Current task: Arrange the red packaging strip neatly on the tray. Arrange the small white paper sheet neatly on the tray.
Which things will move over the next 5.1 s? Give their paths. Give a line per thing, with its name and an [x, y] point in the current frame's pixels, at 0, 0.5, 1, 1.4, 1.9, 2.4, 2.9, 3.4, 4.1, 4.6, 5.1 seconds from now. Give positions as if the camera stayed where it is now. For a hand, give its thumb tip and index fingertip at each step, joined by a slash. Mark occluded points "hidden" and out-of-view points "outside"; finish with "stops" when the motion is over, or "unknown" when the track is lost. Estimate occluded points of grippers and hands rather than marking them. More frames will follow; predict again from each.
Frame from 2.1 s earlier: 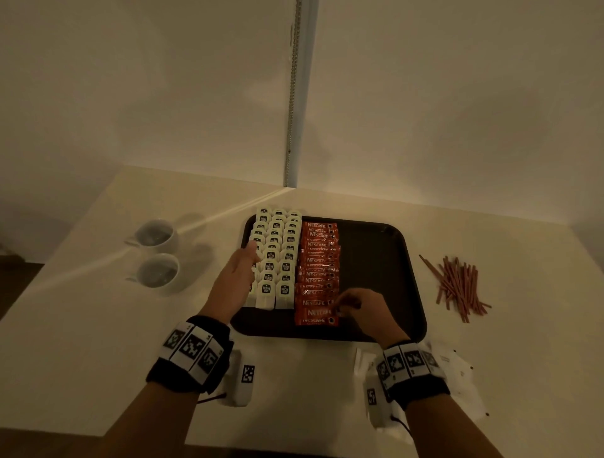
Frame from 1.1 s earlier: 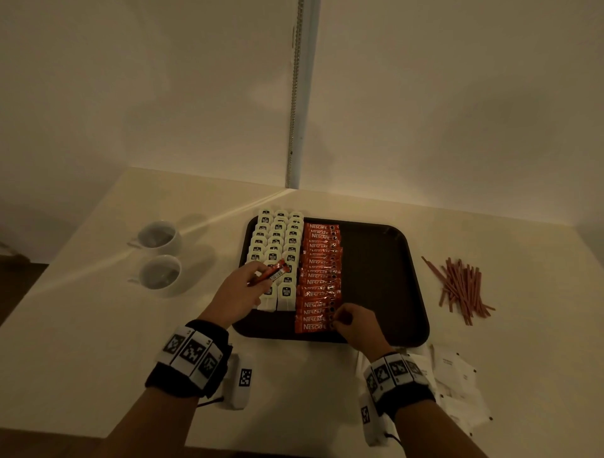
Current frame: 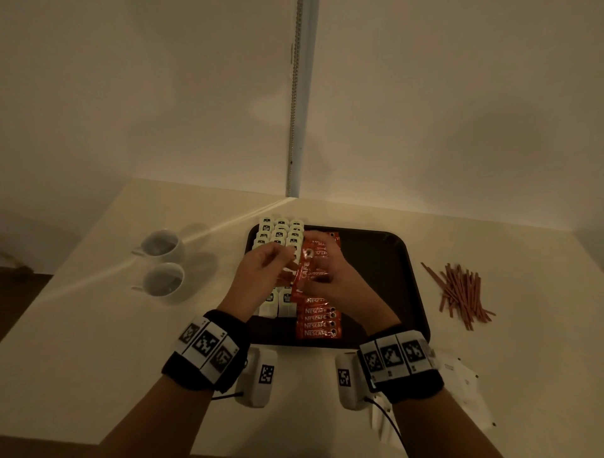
red Nescafe sachet: [305, 268] [310, 276] [345, 299] [342, 334] [327, 336] [319, 336] stops
pile of white sugar packets: [455, 389] [455, 389] [455, 389] [455, 389] [455, 389] [455, 389] [455, 389] [455, 389] [418, 397] [429, 401] [373, 402]
left hand: [291, 248]/[294, 259] [301, 286]/[305, 271] [307, 307]/[311, 283] [311, 335]/[316, 313] [311, 326]/[317, 308] [298, 318]/[299, 303] [295, 328]/[293, 319] [308, 330]/[306, 331] [273, 337]/[282, 330] [398, 454]/[436, 383] [360, 449]/[393, 387]
right hand: [298, 283]/[302, 236] [316, 263]/[312, 270] [361, 298]/[352, 291] [355, 331]/[349, 327] [342, 334]/[338, 329] [337, 332]/[335, 326] [336, 334]/[344, 313] [343, 340]/[344, 316] [419, 378]/[435, 335] [454, 447]/[459, 357] [392, 442]/[396, 359]

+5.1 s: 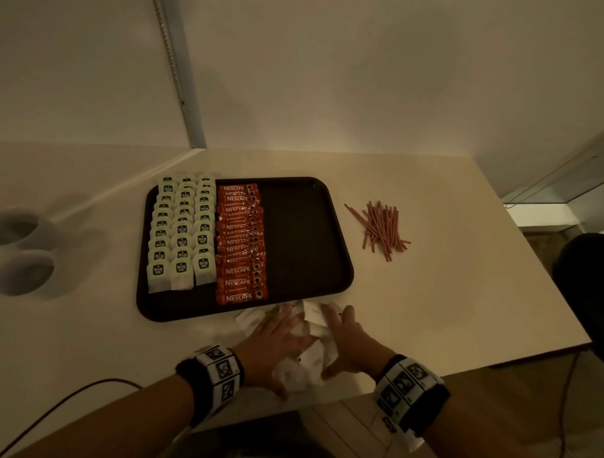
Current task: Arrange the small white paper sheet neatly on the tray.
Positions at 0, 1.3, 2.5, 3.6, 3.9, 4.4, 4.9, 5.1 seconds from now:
pile of white sugar packets: [302, 348] [260, 340] stops
white sugar packet: hidden hidden [227, 188] [249, 143] [274, 176] [268, 179] [257, 165] [257, 165]
white sugar packet: hidden hidden hidden [192, 175] [163, 162] [165, 174] [184, 163] [201, 166]
left hand: [292, 393]/[319, 329] [122, 366]/[133, 358] [217, 159]/[252, 162] [197, 158]/[204, 140] [159, 151]/[175, 140] [161, 166]/[171, 155] [181, 155]/[178, 146] [197, 152]/[198, 150]
right hand: [322, 377]/[322, 302] [289, 328]/[309, 304] [223, 192]/[223, 144] [261, 158]/[253, 142] [280, 177]/[286, 173] [277, 183]/[281, 183] [248, 148]/[249, 152] [205, 143]/[200, 149]

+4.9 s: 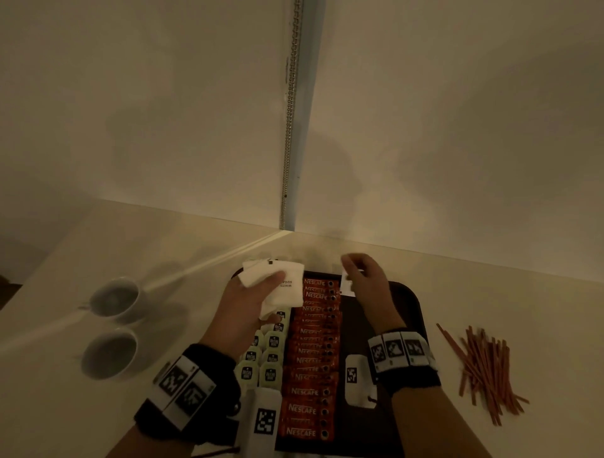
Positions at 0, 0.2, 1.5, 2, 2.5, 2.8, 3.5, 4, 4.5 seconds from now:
white sugar packet: [284, 284] [300, 290] [380, 285] [373, 285] stops
white sugar packet: hidden hidden [277, 293] [275, 290] [300, 269] [320, 269] [361, 261] [353, 289] [349, 290]
white sugar packet: hidden hidden hidden hidden hidden [274, 292] [268, 289] [258, 292] [273, 289]
left hand: [281, 273]/[280, 262] [299, 273]/[299, 269] [276, 266]/[289, 269] [266, 272]/[285, 268] [292, 261]/[291, 257] [303, 290]/[299, 280] [265, 273]/[283, 270] [252, 276]/[264, 269] [266, 275]/[272, 268]
right hand: [344, 258]/[343, 259] [309, 265]/[302, 268] [390, 291]/[391, 289] [383, 290]/[386, 290] [299, 279]/[300, 276] [328, 255]/[322, 246] [371, 270]/[369, 261] [364, 296]/[366, 291] [350, 272]/[352, 275]

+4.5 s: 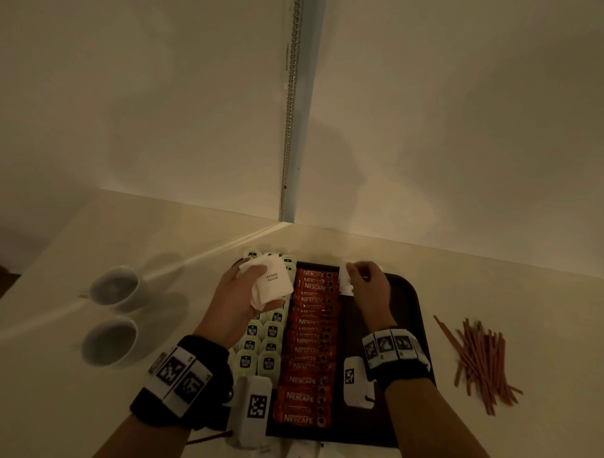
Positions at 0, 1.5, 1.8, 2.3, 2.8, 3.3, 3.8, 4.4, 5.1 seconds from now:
white sugar packet: [272, 279] [379, 285] [373, 283] hidden hidden hidden [373, 281] stops
white sugar packet: hidden [252, 291] [259, 290] [274, 277] [314, 269] [321, 264] [359, 290] [349, 285] [349, 285]
white sugar packet: hidden hidden hidden hidden [266, 273] [275, 287] [257, 277] [269, 271] [312, 275]
left hand: [264, 265]/[271, 258] [250, 280]/[258, 269] [254, 279]/[266, 268] [269, 263]/[278, 256] [295, 270]/[294, 265] [286, 274]/[285, 266] [251, 262]/[259, 259] [269, 273]/[270, 266] [304, 271]/[305, 266]
right hand: [349, 264]/[350, 267] [389, 290]/[391, 281] [382, 287]/[389, 284] [335, 260]/[334, 261] [317, 254]/[305, 251] [332, 273]/[331, 267] [369, 297]/[371, 293] [359, 288]/[366, 290] [322, 284]/[318, 281]

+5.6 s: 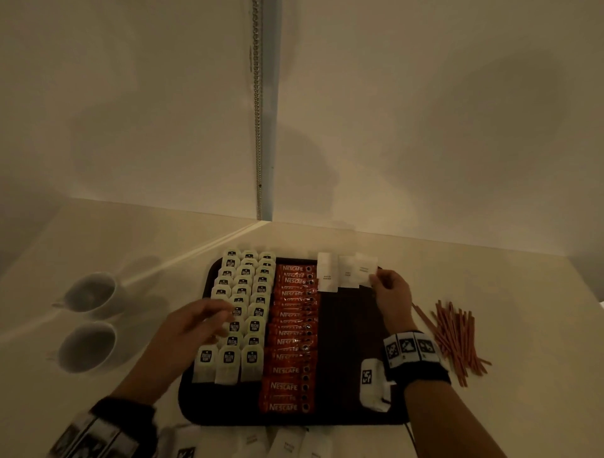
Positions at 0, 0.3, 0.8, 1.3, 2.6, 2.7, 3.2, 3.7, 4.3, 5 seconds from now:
white sugar packet: [364, 270] [353, 281] [349, 279] [350, 274] stops
white sugar packet: hidden hidden hidden hidden outside outside outside [277, 378] [283, 313] [285, 291]
white sugar packet: hidden hidden hidden hidden hidden hidden hidden hidden [255, 337] [246, 285]
left hand: [221, 314]/[233, 311] [147, 380]/[161, 374] [89, 422]/[108, 418] [69, 451]/[89, 447] outside outside outside/[93, 456] [292, 371]/[309, 350] [268, 309]/[279, 302] [272, 286]/[270, 269]
right hand: [371, 276]/[372, 275] [364, 284]/[364, 282] [358, 282]/[363, 284] [345, 416]/[343, 400] outside/[347, 449] outside/[356, 451] outside/[387, 450] [275, 383]/[277, 342] [290, 307]/[281, 281] [287, 304]/[285, 289]

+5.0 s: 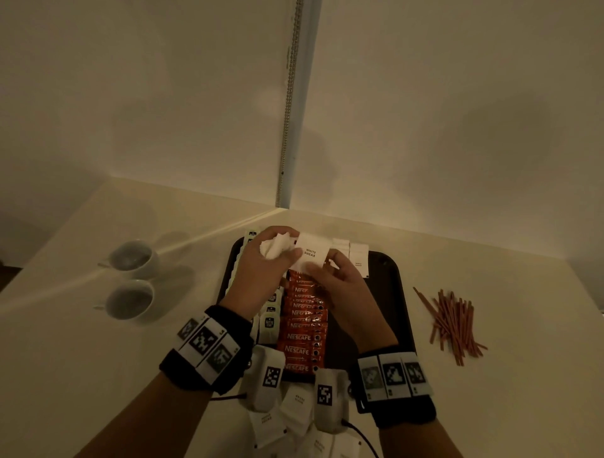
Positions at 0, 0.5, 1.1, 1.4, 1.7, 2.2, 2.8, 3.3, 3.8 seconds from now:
white sugar packet: [311, 253] [335, 248] [342, 266] [339, 266] [337, 263] hidden hidden hidden hidden
white sugar packet: [277, 246] [278, 257] [264, 257] [261, 257] [269, 255] [299, 237] [315, 250] [321, 254] [317, 240]
white sugar packet: hidden hidden hidden hidden hidden [265, 244] [275, 242] [289, 251] [284, 248]
left hand: [299, 248]/[299, 234] [278, 243]/[286, 234] [257, 249]/[270, 240] [253, 250]/[268, 242] [260, 249]/[267, 245] [287, 245]/[283, 231] [302, 246]/[292, 232] [312, 259]/[310, 242] [307, 249]/[302, 234]
right hand: [311, 265]/[309, 254] [343, 255]/[339, 250] [351, 270]/[356, 268] [348, 271]/[352, 268] [341, 249]/[343, 250] [301, 251]/[304, 244] [322, 250]/[310, 236] [316, 240]/[320, 215] [328, 243]/[329, 236]

